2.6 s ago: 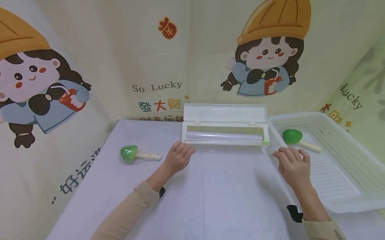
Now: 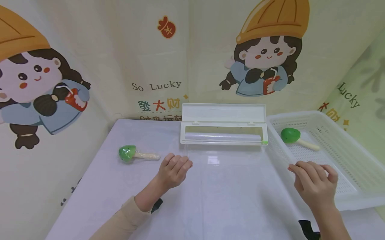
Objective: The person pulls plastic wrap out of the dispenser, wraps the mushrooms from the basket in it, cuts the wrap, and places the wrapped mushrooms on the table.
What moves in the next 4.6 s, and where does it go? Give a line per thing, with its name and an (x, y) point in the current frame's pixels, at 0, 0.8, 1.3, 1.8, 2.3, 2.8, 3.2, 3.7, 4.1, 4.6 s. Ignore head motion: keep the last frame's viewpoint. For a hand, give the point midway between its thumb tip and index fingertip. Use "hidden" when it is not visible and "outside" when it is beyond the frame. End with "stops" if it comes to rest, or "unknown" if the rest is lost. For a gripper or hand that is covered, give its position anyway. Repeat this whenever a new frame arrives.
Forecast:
clear plastic wrap sheet: (233, 155) (236, 160) (236, 161) (235, 162) (232, 160) (229, 159) (227, 162) stops
left hand: (190, 164) (191, 171) (190, 175) (190, 178) (191, 179) (192, 182) (193, 186) stops

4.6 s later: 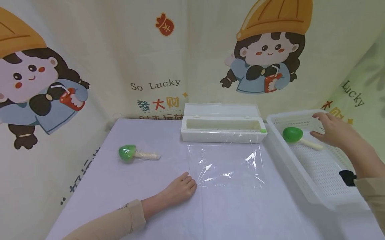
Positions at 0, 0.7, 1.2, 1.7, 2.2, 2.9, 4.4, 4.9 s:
green-capped toy mushroom: (299, 137) (298, 136) (298, 135) (307, 107) (244, 139) (220, 166) (221, 166) (220, 160)
clear plastic wrap sheet: (227, 163) (227, 163) (226, 163) (227, 164) (227, 164) (227, 162) (225, 161) (224, 156)
left hand: (191, 187) (192, 186) (191, 187) (191, 187) (191, 187) (192, 187) (191, 181) (194, 167)
right hand: (316, 126) (305, 143) (308, 138) (316, 113) (253, 143) (228, 168) (254, 183) (253, 172)

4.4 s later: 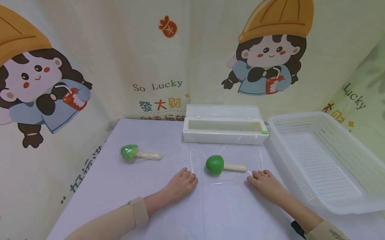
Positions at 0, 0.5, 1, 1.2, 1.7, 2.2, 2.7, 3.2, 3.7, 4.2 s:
green-capped toy mushroom: (222, 166) (221, 161) (222, 155) (222, 154) (221, 153) (222, 153) stops
clear plastic wrap sheet: (226, 161) (225, 156) (227, 151) (227, 151) (227, 149) (227, 149) stops
left hand: (192, 180) (195, 167) (198, 152) (199, 148) (202, 145) (206, 145) (206, 145) (203, 142) (215, 152) (214, 150)
right hand: (254, 184) (254, 173) (254, 162) (252, 159) (247, 155) (242, 153) (228, 159) (228, 157) stops

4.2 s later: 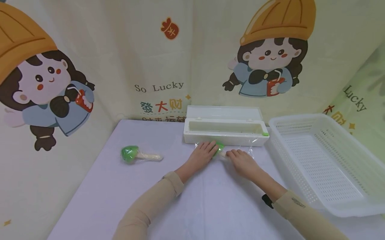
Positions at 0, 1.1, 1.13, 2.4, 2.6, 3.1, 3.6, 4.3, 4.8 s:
green-capped toy mushroom: (222, 151) (223, 151) (224, 151) (224, 158) (224, 159) (224, 161) (224, 163) (224, 165) (224, 167)
clear plastic wrap sheet: (227, 148) (230, 147) (230, 147) (230, 154) (230, 154) (230, 156) (230, 158) stops
left hand: (215, 151) (217, 152) (217, 152) (217, 160) (217, 162) (218, 164) (217, 165) (217, 168) (216, 170)
right hand: (232, 159) (241, 159) (241, 159) (245, 165) (245, 166) (246, 168) (247, 170) (248, 172) (249, 174)

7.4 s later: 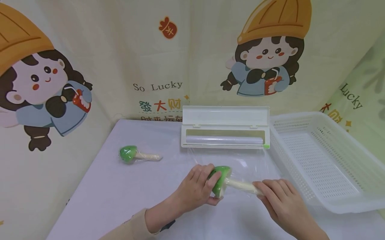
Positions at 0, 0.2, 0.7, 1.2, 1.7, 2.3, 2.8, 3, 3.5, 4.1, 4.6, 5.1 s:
green-capped toy mushroom: (229, 183) (229, 183) (227, 181) (226, 176) (223, 174) (222, 170) (220, 166) (220, 163) (219, 158) (219, 153) (220, 149) (222, 148)
clear plastic wrap sheet: (232, 168) (233, 169) (231, 167) (230, 162) (228, 161) (227, 157) (226, 153) (226, 152) (224, 149) (224, 147) stops
left hand: (221, 188) (222, 188) (220, 184) (218, 179) (217, 176) (216, 173) (216, 166) (216, 164) (215, 155) (216, 153) (217, 149) (219, 149)
right hand: (260, 192) (260, 192) (255, 187) (249, 181) (245, 178) (240, 175) (238, 169) (237, 166) (233, 163) (233, 155) (233, 150) (235, 149)

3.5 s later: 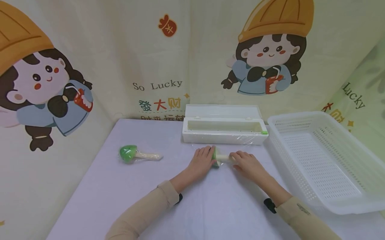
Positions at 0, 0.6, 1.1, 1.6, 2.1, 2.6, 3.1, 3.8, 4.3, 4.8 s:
green-capped toy mushroom: (220, 158) (220, 153) (221, 149) (223, 148) (224, 149) (223, 149) (223, 149) (223, 149) (226, 148) (226, 148)
left hand: (215, 155) (216, 153) (218, 149) (219, 149) (219, 149) (219, 148) (218, 149) (218, 148) (230, 143) (253, 132)
right hand: (234, 163) (234, 155) (234, 150) (235, 149) (241, 140) (258, 132) (265, 134) stops

